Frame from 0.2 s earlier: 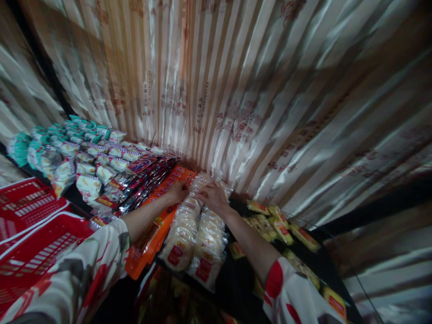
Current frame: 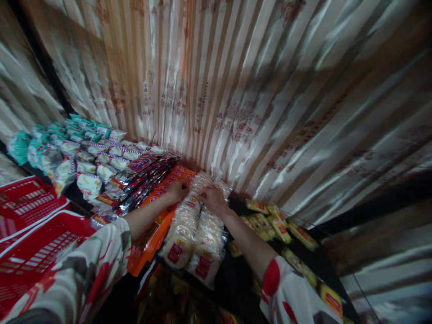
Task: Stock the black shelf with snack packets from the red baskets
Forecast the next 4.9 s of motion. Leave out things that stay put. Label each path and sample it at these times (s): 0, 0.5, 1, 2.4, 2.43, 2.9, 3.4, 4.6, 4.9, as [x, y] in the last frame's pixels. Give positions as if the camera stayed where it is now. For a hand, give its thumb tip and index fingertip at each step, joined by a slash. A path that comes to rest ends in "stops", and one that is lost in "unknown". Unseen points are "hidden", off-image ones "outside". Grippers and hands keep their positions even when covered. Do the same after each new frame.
left hand: [186, 191]/[187, 191] [186, 201]/[182, 203] [184, 201]/[184, 203] [182, 200]/[184, 201] [182, 200]/[184, 201] [176, 211]/[173, 214] [178, 205]/[177, 207] [173, 234]/[171, 230] [174, 249]/[174, 231]
right hand: [198, 196]/[199, 197] [197, 195]/[200, 198] [196, 195]/[199, 196] [194, 205]/[197, 206] [194, 206]/[197, 206] [194, 205]/[195, 205] [193, 212]/[194, 214] [193, 221]/[191, 222] [193, 220]/[192, 221]

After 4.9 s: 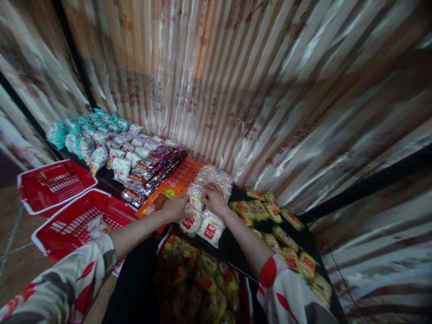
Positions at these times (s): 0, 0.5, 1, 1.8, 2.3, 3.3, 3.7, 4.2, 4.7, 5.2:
left hand: [189, 217]/[188, 205] [187, 210]/[187, 201] [187, 210]/[187, 201] [198, 197]/[199, 189] [221, 170]/[224, 172] [224, 172]/[224, 172] [224, 171]/[224, 171] [222, 173]/[223, 173] stops
right hand: [203, 199]/[202, 200] [202, 199]/[201, 199] [197, 208]/[197, 206] [231, 185]/[228, 181] unknown

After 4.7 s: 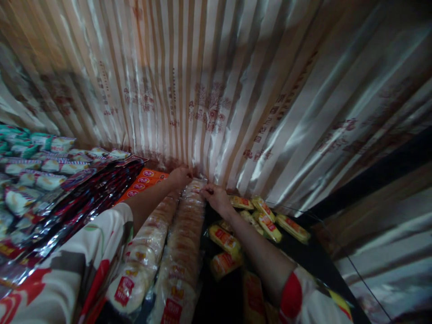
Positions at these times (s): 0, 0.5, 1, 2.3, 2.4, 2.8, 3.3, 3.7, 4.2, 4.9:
left hand: [190, 180]/[192, 181] [189, 184]/[189, 185] [188, 182]/[189, 183] [185, 189]/[185, 190] [185, 189]/[185, 190] [185, 188]/[185, 190] [186, 190]/[184, 190] [183, 195]/[181, 196] [184, 195]/[182, 195] [186, 203]/[182, 201]
right hand: [202, 191]/[202, 193] [204, 190]/[203, 192] [203, 191]/[203, 194] [201, 192]/[202, 192] [200, 193]/[201, 195] [195, 202]/[195, 204] [198, 199]/[197, 203] [199, 199]/[197, 199] [195, 208]/[196, 209] [197, 204]/[196, 208]

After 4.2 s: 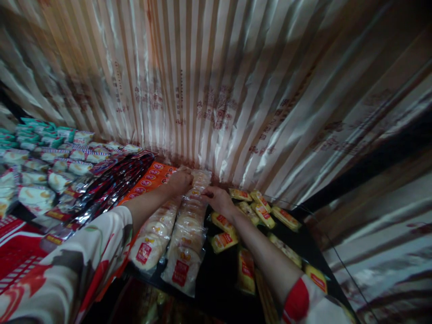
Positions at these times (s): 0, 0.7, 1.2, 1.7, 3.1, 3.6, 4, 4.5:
left hand: [191, 185]/[189, 186] [193, 192]/[189, 190] [191, 191]/[190, 189] [194, 193]/[189, 194] [187, 200]/[185, 202] [187, 201]/[185, 202] [185, 207]/[184, 205] [184, 205]/[184, 206]
right hand: [201, 196]/[202, 197] [202, 193]/[202, 196] [201, 201]/[201, 200] [201, 198]/[202, 200] [201, 203]/[201, 202] [195, 214]/[198, 216] [196, 210]/[198, 212] [201, 210]/[204, 210]

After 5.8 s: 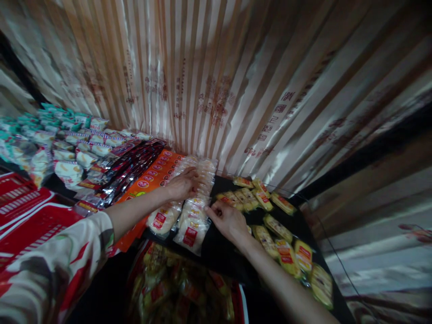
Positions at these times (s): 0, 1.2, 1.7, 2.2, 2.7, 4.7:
left hand: [194, 194]/[195, 192] [195, 227]/[195, 228] [187, 300]/[196, 287] outside outside outside
right hand: [208, 207]/[213, 214] [203, 216]/[206, 223] [227, 311]/[222, 299] outside outside outside

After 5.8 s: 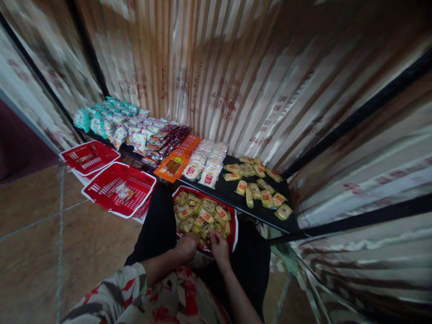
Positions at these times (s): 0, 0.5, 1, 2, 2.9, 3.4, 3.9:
yellow cake packet with red label: hidden hidden hidden hidden [224, 204] [230, 188] [233, 183]
yellow cake packet with red label: [232, 176] [232, 176] [232, 176] [232, 176] [232, 176] [233, 177] [238, 183]
yellow cake packet with red label: [234, 168] [234, 168] [234, 168] [234, 168] [234, 168] [233, 168] [239, 176]
left hand: [195, 247]/[198, 250] [195, 239]/[200, 242] [197, 238]/[201, 239] [205, 214]/[206, 210] [219, 201]/[221, 200] [228, 184]/[226, 185] [231, 179]/[229, 181]

